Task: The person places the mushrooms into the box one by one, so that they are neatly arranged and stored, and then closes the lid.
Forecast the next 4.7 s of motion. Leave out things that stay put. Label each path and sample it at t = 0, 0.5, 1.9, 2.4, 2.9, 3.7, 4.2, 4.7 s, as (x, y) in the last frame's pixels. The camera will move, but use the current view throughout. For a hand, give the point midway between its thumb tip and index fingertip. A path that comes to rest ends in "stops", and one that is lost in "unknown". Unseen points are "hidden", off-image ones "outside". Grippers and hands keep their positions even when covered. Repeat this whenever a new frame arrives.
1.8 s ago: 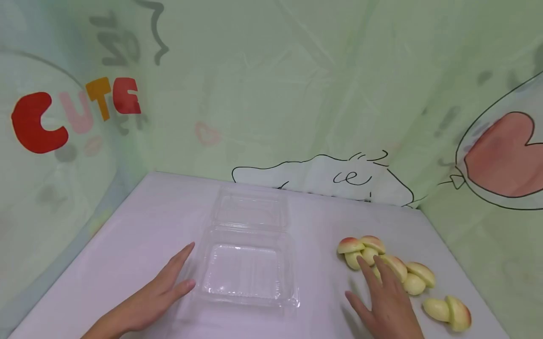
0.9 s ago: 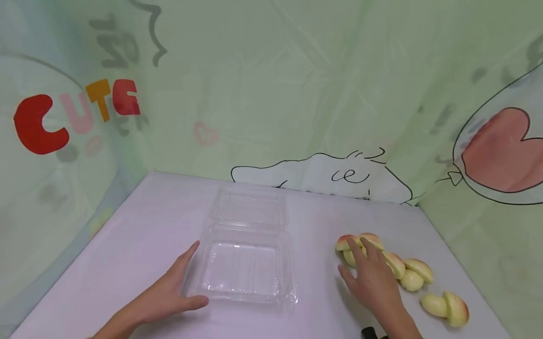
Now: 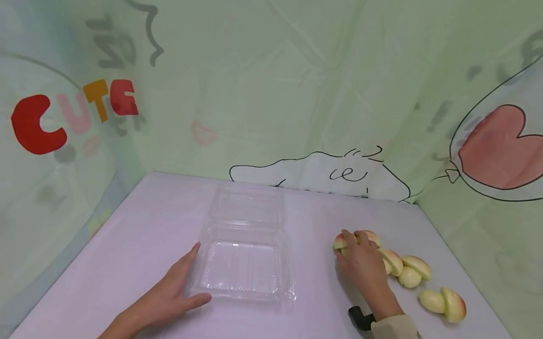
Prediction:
red-capped toy mushroom: (346, 247) (345, 247) (331, 238) (320, 232) (297, 226) (267, 230) (249, 234) (235, 237)
right hand: (353, 243) (356, 244) (342, 235) (331, 229) (310, 224) (278, 227) (260, 231) (248, 233)

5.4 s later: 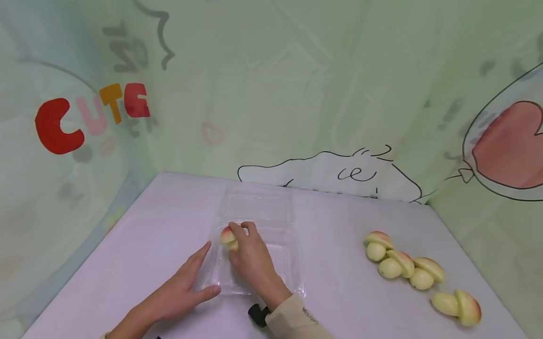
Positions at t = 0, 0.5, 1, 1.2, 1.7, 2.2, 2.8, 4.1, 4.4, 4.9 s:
right hand: (244, 236) (241, 240) (240, 242) (241, 241) (241, 241) (244, 242) (250, 240) (278, 228) (287, 224) (304, 219)

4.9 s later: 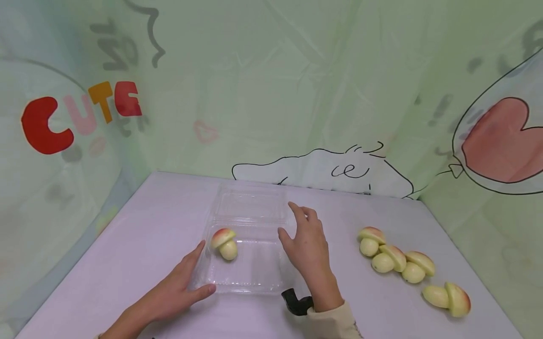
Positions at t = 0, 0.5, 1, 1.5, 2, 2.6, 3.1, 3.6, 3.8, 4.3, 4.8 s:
red-capped toy mushroom: (371, 241) (371, 241) (371, 241) (371, 241) (371, 241) (371, 241) (368, 238) (366, 238) (366, 239) (361, 237) (359, 238)
right hand: (298, 216) (320, 214) (344, 219) (363, 223) (367, 228) (371, 230) (373, 230) (376, 231) (374, 233) (372, 232) (369, 233)

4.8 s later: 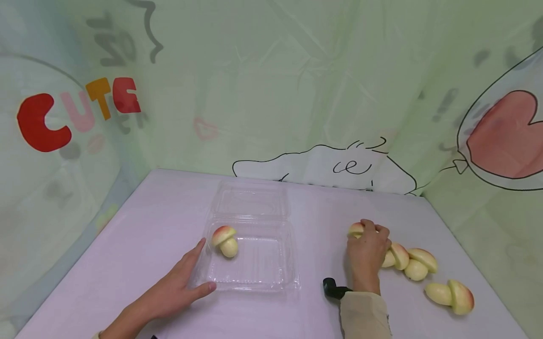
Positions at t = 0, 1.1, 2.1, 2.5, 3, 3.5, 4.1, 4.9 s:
red-capped toy mushroom: (361, 235) (358, 231) (352, 214) (341, 211) (320, 210) (299, 213) (274, 223) (252, 235)
right hand: (371, 230) (369, 226) (363, 210) (353, 207) (332, 206) (310, 211) (285, 220) (263, 233)

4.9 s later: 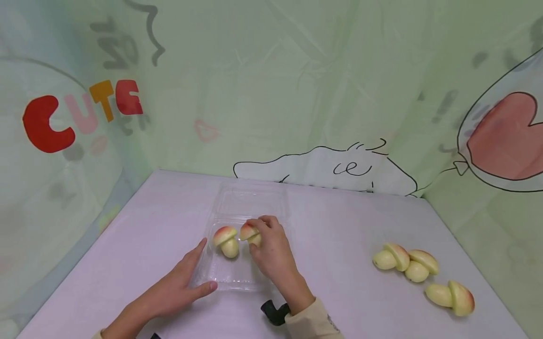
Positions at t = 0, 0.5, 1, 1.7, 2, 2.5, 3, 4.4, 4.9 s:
right hand: (263, 234) (262, 238) (260, 239) (260, 240) (260, 239) (261, 236) (266, 228) (308, 210) (331, 208)

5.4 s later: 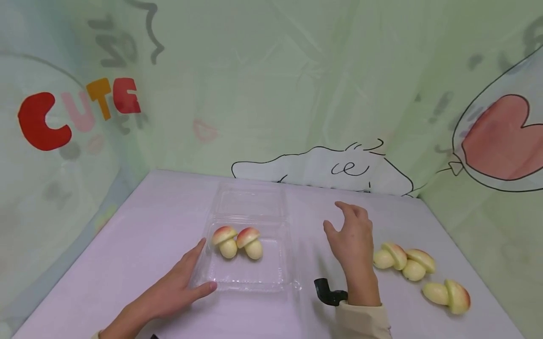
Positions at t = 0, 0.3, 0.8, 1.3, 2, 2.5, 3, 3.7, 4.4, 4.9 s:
red-capped toy mushroom: (390, 257) (390, 257) hidden hidden hidden (389, 254) (387, 253) (379, 240) (362, 228) (351, 221)
right hand: (345, 212) (355, 218) (373, 228) (385, 235) (397, 243) (397, 246) (395, 245) (387, 234) (370, 222) (359, 215)

